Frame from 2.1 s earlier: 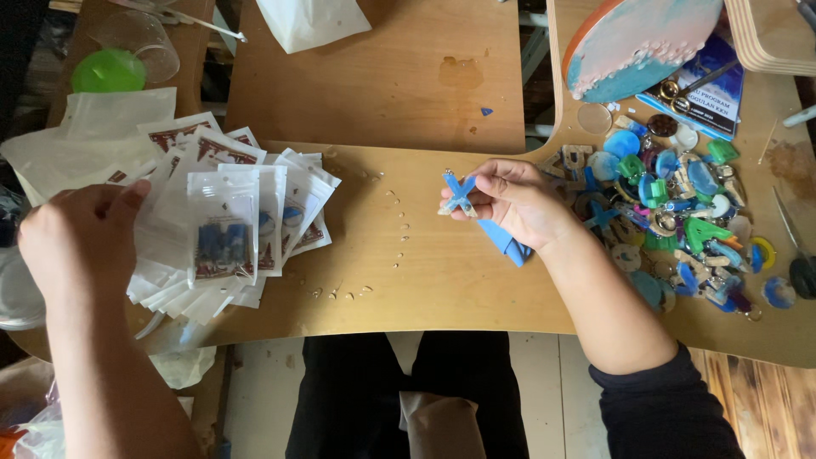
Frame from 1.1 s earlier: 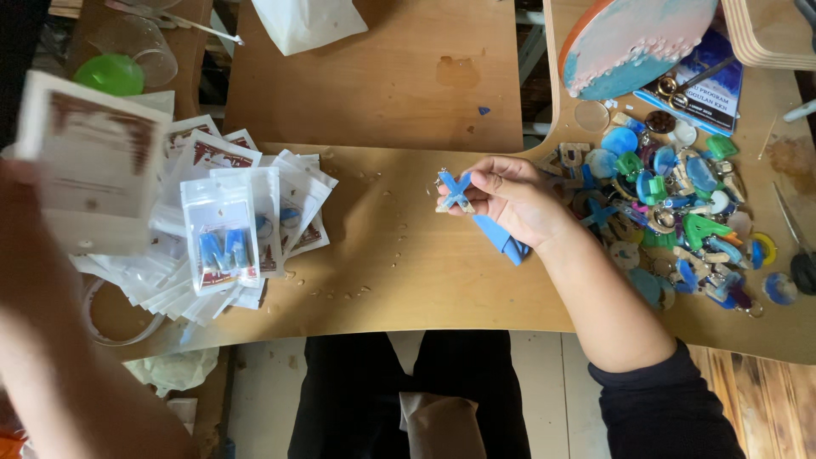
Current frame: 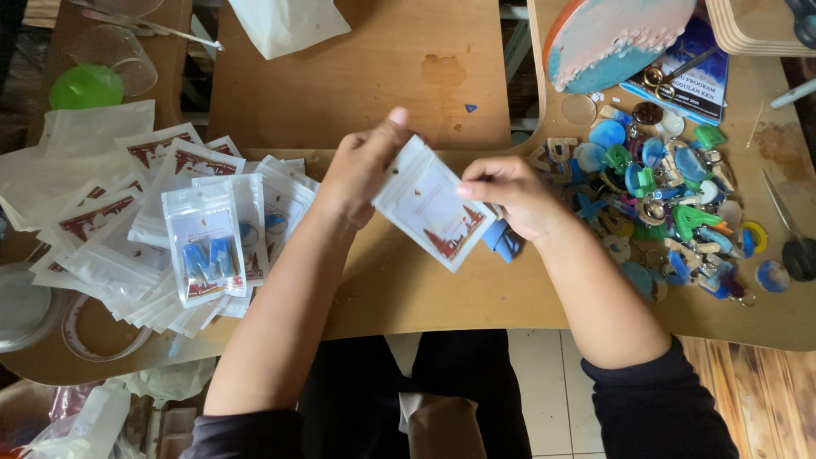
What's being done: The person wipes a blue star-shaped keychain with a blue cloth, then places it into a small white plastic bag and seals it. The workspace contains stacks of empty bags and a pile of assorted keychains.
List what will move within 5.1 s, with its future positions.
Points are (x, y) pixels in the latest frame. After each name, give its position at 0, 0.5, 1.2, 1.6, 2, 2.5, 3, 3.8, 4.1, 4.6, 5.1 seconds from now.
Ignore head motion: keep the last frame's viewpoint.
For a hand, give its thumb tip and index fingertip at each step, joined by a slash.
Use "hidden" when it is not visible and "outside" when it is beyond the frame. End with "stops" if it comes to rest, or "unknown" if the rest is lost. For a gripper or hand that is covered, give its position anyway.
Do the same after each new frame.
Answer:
blue X-shaped resin keychain: hidden (490, 203) (526, 197) (529, 165) (511, 176) (509, 180) (503, 182) (504, 180) (502, 176) (497, 164) (491, 146)
small white zip bag with printed card: (433, 204) (428, 173) (432, 184) (448, 205) (451, 208) (454, 211) (455, 212) (457, 220) (457, 219) (454, 216) (449, 210)
left hand: (423, 127)/(428, 154) (380, 108)/(452, 127) (397, 120)/(471, 144) (420, 144)/(493, 174) (433, 151)/(491, 176) (440, 153)/(486, 179) (436, 147)/(493, 172) (441, 163)/(494, 190) (441, 162)/(494, 191) (433, 150)/(499, 184) (427, 144)/(491, 178)
right hand: (457, 198)/(458, 196) (463, 171)/(465, 180) (483, 188)/(495, 192) (485, 156)/(489, 135) (475, 166)/(474, 148) (470, 172)/(476, 166) (472, 168)/(468, 161) (475, 188)/(471, 173) (477, 188)/(473, 181) (476, 184)/(462, 175) (459, 173)/(456, 160)

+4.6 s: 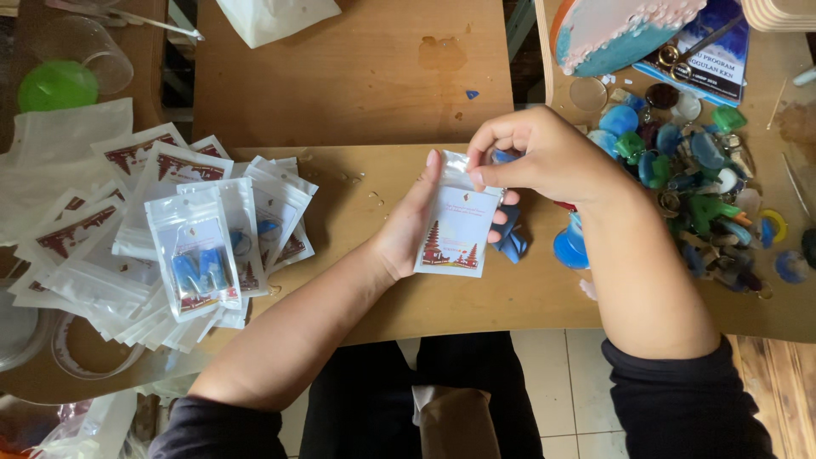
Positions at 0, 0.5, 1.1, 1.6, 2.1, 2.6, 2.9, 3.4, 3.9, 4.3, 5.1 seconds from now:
blue X-shaped resin keychain: (504, 159) (498, 141) (495, 146) (497, 147) (497, 147) (519, 107) (494, 121) (487, 129) (485, 131) (484, 137) (482, 153)
small white zip bag with printed card: (459, 215) (453, 210) (441, 195) (439, 192) (440, 194) (457, 214) stops
left hand: (435, 146)/(506, 179) (428, 139)/(497, 174) (395, 134)/(479, 164) (396, 131)/(472, 156) (396, 135)/(470, 159) (424, 152)/(495, 176) (431, 149)/(506, 188) stops
right hand: (481, 182)/(467, 173) (463, 171)/(460, 157) (505, 150)/(495, 115) (508, 149)/(504, 121) (508, 150)/(505, 121) (528, 113)/(538, 97) (504, 119)/(517, 108) (491, 129)/(505, 114) (490, 134)/(503, 120) (490, 138)/(502, 126) (494, 149)/(505, 139)

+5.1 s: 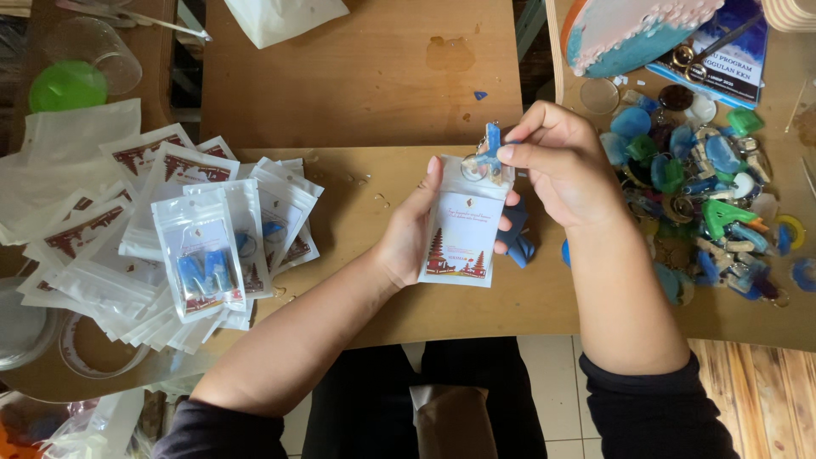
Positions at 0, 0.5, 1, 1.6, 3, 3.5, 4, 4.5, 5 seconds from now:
blue X-shaped resin keychain: (488, 156) (486, 157) (483, 170) (485, 171) (485, 170) (486, 165) (483, 171) (482, 164) (475, 173)
right hand: (501, 151)/(512, 142) (498, 156)/(511, 144) (497, 167)/(507, 155) (498, 171)/(504, 159) (491, 172)/(493, 151) (492, 169)/(496, 147) (491, 181)/(494, 160) (490, 167)/(495, 145) (482, 184)/(476, 161)

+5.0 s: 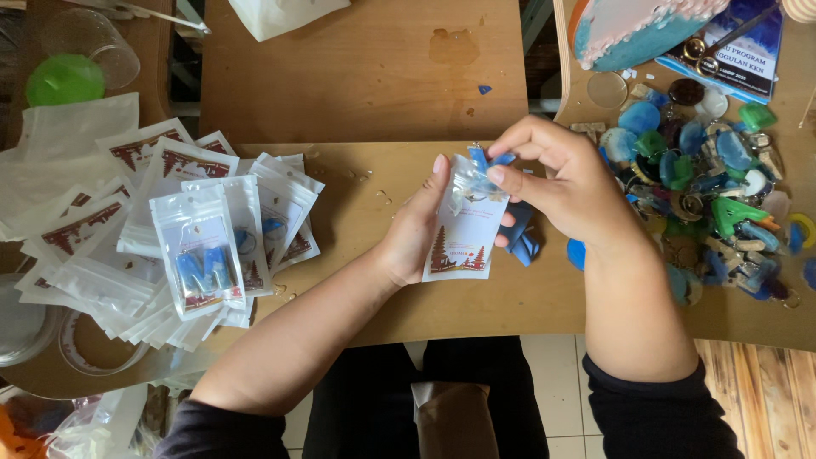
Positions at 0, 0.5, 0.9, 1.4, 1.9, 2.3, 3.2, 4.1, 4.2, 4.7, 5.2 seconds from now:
blue X-shaped resin keychain: (481, 171) (474, 179) (475, 177) (484, 175) (489, 178) (485, 178) (470, 190) (480, 176) (481, 176) (478, 187) (474, 188)
small white zip bag with printed card: (467, 219) (467, 217) (466, 216) (463, 212) (466, 214) (465, 214) (461, 212) (473, 193) stops
left hand: (447, 159)/(509, 191) (453, 151)/(508, 178) (451, 145)/(510, 176) (447, 156)/(500, 190) (453, 158)/(500, 190) (451, 158)/(499, 188) (446, 147)/(497, 170) (464, 157)/(499, 175) (456, 150)/(505, 181) (452, 150)/(501, 178) (450, 157)/(493, 173)
right hand: (488, 182)/(482, 158) (493, 167)/(482, 156) (491, 166)/(484, 155) (494, 173)/(482, 147) (491, 187)/(483, 169) (488, 185)/(480, 162) (472, 176)/(468, 170) (483, 152)/(489, 140) (483, 148)/(486, 137) (483, 148)/(486, 129) (479, 169)/(483, 123)

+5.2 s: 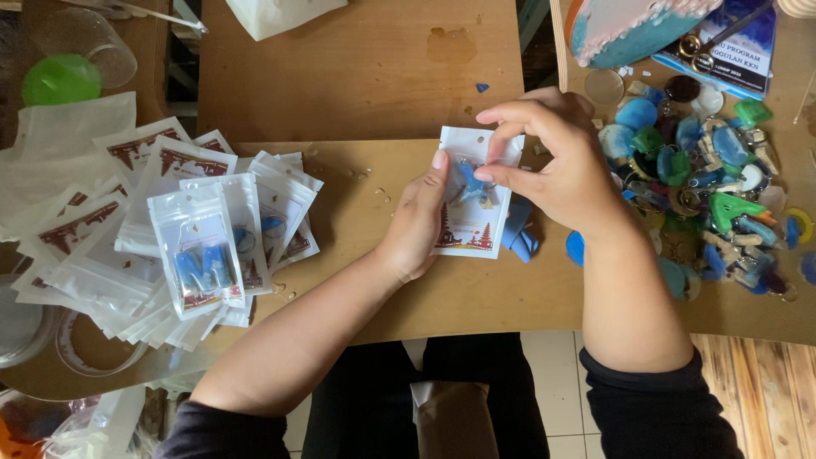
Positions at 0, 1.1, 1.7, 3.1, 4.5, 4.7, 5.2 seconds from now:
blue X-shaped resin keychain: (473, 186) (474, 204) (475, 213) (470, 216) (465, 213) (452, 198) (458, 176)
small white zip bag with printed card: (476, 193) (478, 202) (479, 205) (476, 205) (471, 188) (458, 170) (461, 148)
left hand: (448, 155)/(491, 171) (445, 158)/(483, 189) (447, 160)/(482, 191) (443, 156)/(470, 201) (437, 146)/(474, 178) (422, 130)/(458, 166) (449, 135)/(453, 137)
right hand: (478, 167)/(482, 121) (476, 195)/(476, 140) (479, 193)/(469, 144) (472, 187)/(458, 136) (474, 162)/(473, 117) (485, 138)/(490, 100) (472, 144)/(475, 141)

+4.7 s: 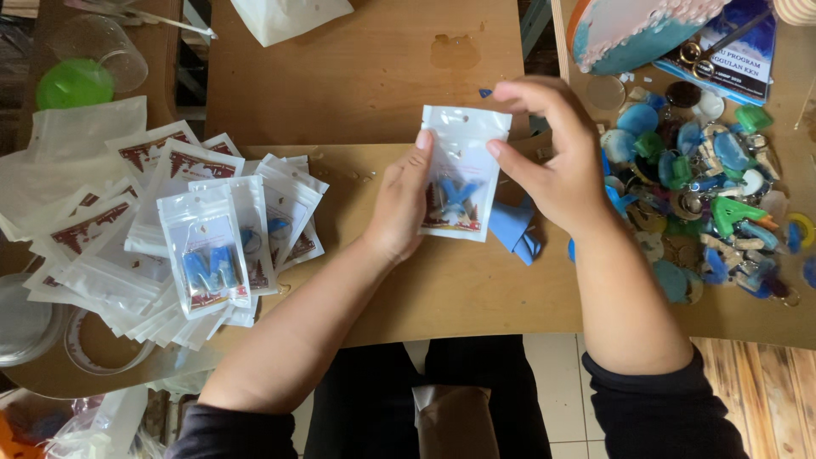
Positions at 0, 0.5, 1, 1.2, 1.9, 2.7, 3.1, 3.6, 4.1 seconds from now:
blue X-shaped resin keychain: (455, 200) (461, 179) (456, 180) (454, 191) (459, 192) (455, 211) (461, 195) (470, 192) (451, 207)
small white zip bag with printed card: (460, 173) (463, 152) (461, 156) (460, 166) (463, 164) (459, 185) (467, 164) (478, 163) (455, 179)
left hand: (425, 134)/(460, 169) (452, 138)/(455, 141) (461, 153)/(453, 159) (459, 157)/(453, 163) (471, 155)/(465, 156) (454, 139)/(458, 143) (454, 142)/(463, 146) (496, 180)/(484, 162) (454, 144)/(448, 155)
right hand: (488, 141)/(492, 105) (475, 148)/(477, 145) (460, 154)/(465, 146) (458, 160)/(464, 153) (466, 138)/(467, 122) (477, 141)/(475, 146) (491, 131)/(486, 129) (504, 122)/(502, 126) (457, 149)/(459, 146)

